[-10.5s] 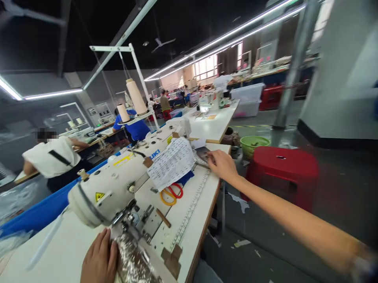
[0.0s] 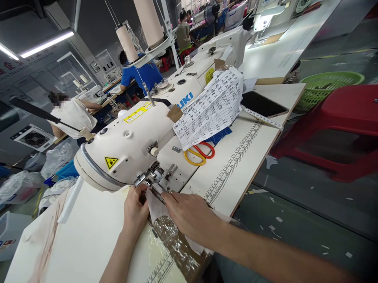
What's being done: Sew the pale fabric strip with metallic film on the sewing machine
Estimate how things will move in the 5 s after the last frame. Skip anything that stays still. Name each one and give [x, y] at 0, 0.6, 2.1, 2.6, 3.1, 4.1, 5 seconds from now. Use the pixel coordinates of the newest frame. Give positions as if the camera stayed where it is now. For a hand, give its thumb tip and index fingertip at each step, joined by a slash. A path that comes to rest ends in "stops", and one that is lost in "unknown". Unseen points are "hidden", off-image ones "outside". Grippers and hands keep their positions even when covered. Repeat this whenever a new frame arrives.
pale pink fabric strip: [161, 211] [160, 209] [193, 231] [193, 230] [195, 243] [186, 242] [177, 238]
wooden-handled awl: [168, 194] [166, 192] hidden hidden [225, 252] [190, 225] [175, 214]
left hand: [148, 192]/[149, 189] [149, 190]/[148, 191] [154, 212]/[159, 193] [149, 209]/[155, 192] [152, 209]/[156, 192] [146, 206]/[156, 196] [148, 206]/[156, 194]

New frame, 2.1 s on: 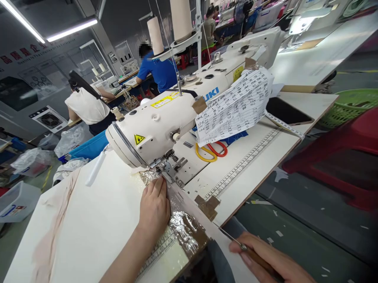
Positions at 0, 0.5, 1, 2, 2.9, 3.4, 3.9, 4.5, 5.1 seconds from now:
pale pink fabric strip: [198, 218] [198, 217] [200, 227] [192, 224] [183, 219] [177, 219] [172, 219] [168, 206] [169, 206]
wooden-handled awl: hidden hidden [229, 237] [198, 210] [184, 199] [186, 213] [185, 229] [176, 187] [175, 187]
left hand: [162, 196]/[168, 181] [157, 193]/[164, 179] [160, 194]/[166, 179] [156, 189]/[167, 182] [157, 190]/[165, 180] [157, 189]/[164, 177] [157, 176]/[159, 179] stops

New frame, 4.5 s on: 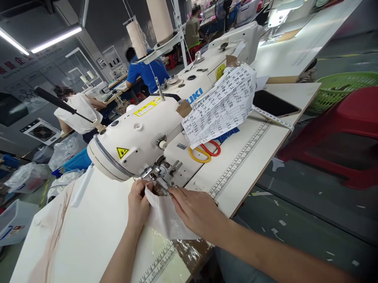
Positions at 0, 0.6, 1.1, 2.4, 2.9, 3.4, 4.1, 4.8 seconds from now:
pale pink fabric strip: [165, 215] [166, 215] [164, 213] [182, 232] [181, 230] [184, 233] [184, 228] [174, 217]
wooden-handled awl: [172, 193] [171, 193] [170, 190] hidden hidden hidden [200, 234] [185, 218]
left hand: [152, 183]/[155, 187] [152, 183]/[155, 186] [150, 187]/[152, 186] [155, 199]/[164, 188] [156, 203]/[164, 187] [163, 204]/[165, 189] [166, 209]/[168, 192] [155, 199]/[158, 184]

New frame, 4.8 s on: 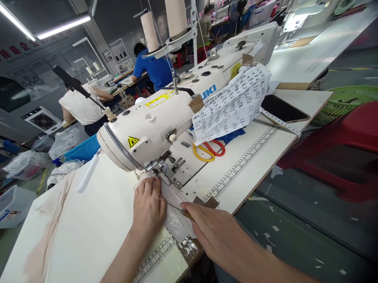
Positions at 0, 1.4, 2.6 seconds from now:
pale pink fabric strip: [174, 211] [175, 198] [177, 199]
wooden-handled awl: [185, 213] [201, 206] [187, 195]
left hand: [157, 193]/[160, 179] [168, 203]/[170, 187] [162, 193]/[164, 180]
right hand: [200, 221]/[182, 213] [210, 210]/[195, 203] [194, 201]/[181, 191]

